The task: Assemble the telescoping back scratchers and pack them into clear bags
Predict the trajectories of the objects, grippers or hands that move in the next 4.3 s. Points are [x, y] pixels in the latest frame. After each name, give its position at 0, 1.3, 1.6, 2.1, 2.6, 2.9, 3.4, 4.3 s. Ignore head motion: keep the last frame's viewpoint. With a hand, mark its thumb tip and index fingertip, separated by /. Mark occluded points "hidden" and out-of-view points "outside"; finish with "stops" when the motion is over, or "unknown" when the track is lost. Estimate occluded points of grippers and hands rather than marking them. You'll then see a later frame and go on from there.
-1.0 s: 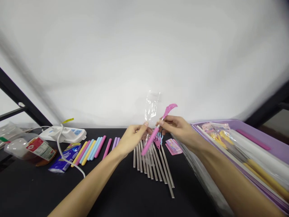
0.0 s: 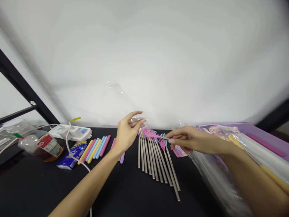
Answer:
pink back scratcher with handle: [166, 139] [167, 130] [165, 129] [153, 127] [142, 122] [141, 118] [142, 118] [153, 147]
clear plastic bag: [124, 101] [129, 125] [130, 124] [135, 120] [135, 117] [141, 117] [140, 115] [155, 147]
left hand: [146, 120]/[143, 113] [146, 119]/[142, 114] [146, 119]/[144, 115] [146, 119]/[142, 114] [157, 126]/[154, 123] [161, 132]/[161, 129] [161, 135]/[154, 131] [142, 117]/[140, 113]
right hand: [169, 142]/[163, 143] [169, 134]/[167, 131] [166, 132]/[166, 131] [171, 140]/[170, 134] [165, 139]/[169, 136] [161, 139]/[169, 134] [165, 141]/[163, 141] [169, 163]/[177, 164]

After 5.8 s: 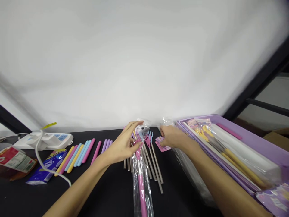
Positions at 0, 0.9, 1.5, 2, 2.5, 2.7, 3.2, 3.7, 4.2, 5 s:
small pink-purple label card: hidden hidden hidden hidden hidden hidden [160, 141] [162, 136] [160, 126] [149, 124]
right hand: [163, 144]/[162, 136] [161, 142]/[162, 137] [162, 143]/[161, 138] [163, 141]/[162, 139] [166, 140]/[161, 139] [166, 144]/[161, 138] [161, 144]/[160, 135] [161, 140]/[164, 136] [155, 128]/[159, 128] [150, 122]/[145, 119]

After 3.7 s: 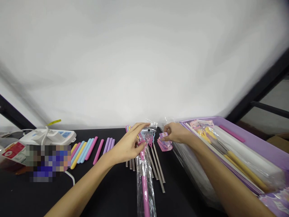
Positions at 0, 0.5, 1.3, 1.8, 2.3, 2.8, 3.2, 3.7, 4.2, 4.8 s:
pink back scratcher with handle: [144, 175] [144, 175] [145, 177] [145, 178] [143, 180] [143, 180] [143, 176] [160, 152] [227, 138] [205, 135]
clear plastic bag: [145, 173] [145, 173] [146, 173] [145, 175] [144, 178] [143, 177] [143, 174] [162, 155] [226, 138] [206, 134]
small pink-purple label card: [164, 136] [163, 127] [153, 124] [150, 128] [151, 130] [150, 132] [146, 129] [136, 111] [196, 105] [197, 123]
left hand: [146, 143]/[153, 125] [146, 143]/[152, 123] [149, 144]/[148, 118] [150, 147]/[145, 116] [151, 147]/[146, 117] [151, 146]/[144, 117] [149, 143]/[143, 116] [148, 122]/[142, 114] [199, 132]/[195, 126] [171, 146]/[169, 140]
right hand: [164, 140]/[166, 136] [158, 128]/[162, 128] [154, 122]/[148, 119] [151, 126]/[153, 129] [150, 132]/[152, 128] [150, 127]/[150, 127] [150, 130]/[147, 130] [157, 141]/[164, 136] [220, 133]/[220, 129] [193, 142]/[185, 136]

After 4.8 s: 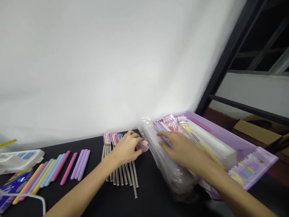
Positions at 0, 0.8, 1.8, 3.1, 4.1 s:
telescoping metal rod with pink claw: [132, 173] [132, 170] [132, 167] [136, 161] [112, 133]
pink handle grip: [69, 168] hidden hidden hidden [101, 151]
left hand: [145, 148]/[144, 142] [102, 154]/[103, 155] [97, 154]/[100, 155] [72, 154]/[86, 145] [106, 154]/[103, 156]
right hand: [161, 140]/[157, 136] [134, 152]/[130, 150] [132, 148]/[129, 145] [128, 145]/[127, 142] [117, 119]/[126, 108]

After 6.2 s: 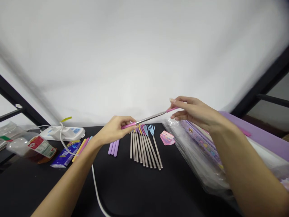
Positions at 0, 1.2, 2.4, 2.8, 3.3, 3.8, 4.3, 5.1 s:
telescoping metal rod with pink claw: [156, 115] [155, 128] [147, 127] [145, 124] [139, 120] [125, 121] [120, 115] [117, 117]
pink handle grip: [128, 126] [137, 128] [130, 129] [119, 125] [95, 119] [61, 115] [44, 102] [45, 104]
left hand: [139, 126]/[137, 129] [143, 130]/[143, 128] [140, 131]/[137, 133] [134, 128]/[130, 131] [127, 122]/[127, 123] [136, 119]/[128, 123] [127, 112]/[121, 121] [128, 112]/[122, 122]
right hand: [169, 102]/[172, 108] [162, 133]/[170, 137] [152, 129]/[159, 136] [157, 127]/[167, 132] [164, 123]/[173, 128] [164, 126]/[180, 132] [167, 127]/[185, 132] [166, 128]/[178, 133]

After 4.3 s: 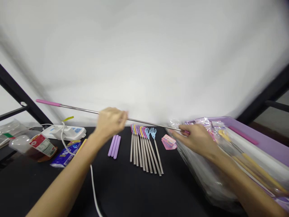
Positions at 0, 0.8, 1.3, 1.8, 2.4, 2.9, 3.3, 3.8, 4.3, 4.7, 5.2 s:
telescoping metal rod with pink claw: [122, 118] [119, 119] [135, 129] [153, 126] [143, 127] [134, 128] [122, 120] [127, 125] [144, 124] [146, 131] [143, 121]
pink handle grip: [48, 102] [48, 104] [89, 121] [130, 122] [115, 120] [81, 121] [55, 107] [72, 114] [106, 116] [125, 128] [100, 116]
left hand: [129, 114]/[122, 124] [130, 115]/[123, 125] [136, 124]/[130, 132] [138, 120]/[132, 128] [126, 122]/[123, 127] [131, 124]/[126, 127] [124, 117]/[119, 124] [141, 128]/[137, 129] [127, 119]/[125, 125] [145, 129]/[144, 133] [122, 115]/[118, 124]
right hand: [169, 131]/[188, 138] [168, 132]/[181, 139] [163, 133]/[171, 137] [164, 131]/[171, 134] [168, 135]/[175, 140] [169, 134]/[177, 139] [173, 133]/[183, 138] [166, 134]/[174, 140] [167, 131]/[175, 136] [155, 132]/[158, 137] [168, 126]/[174, 131]

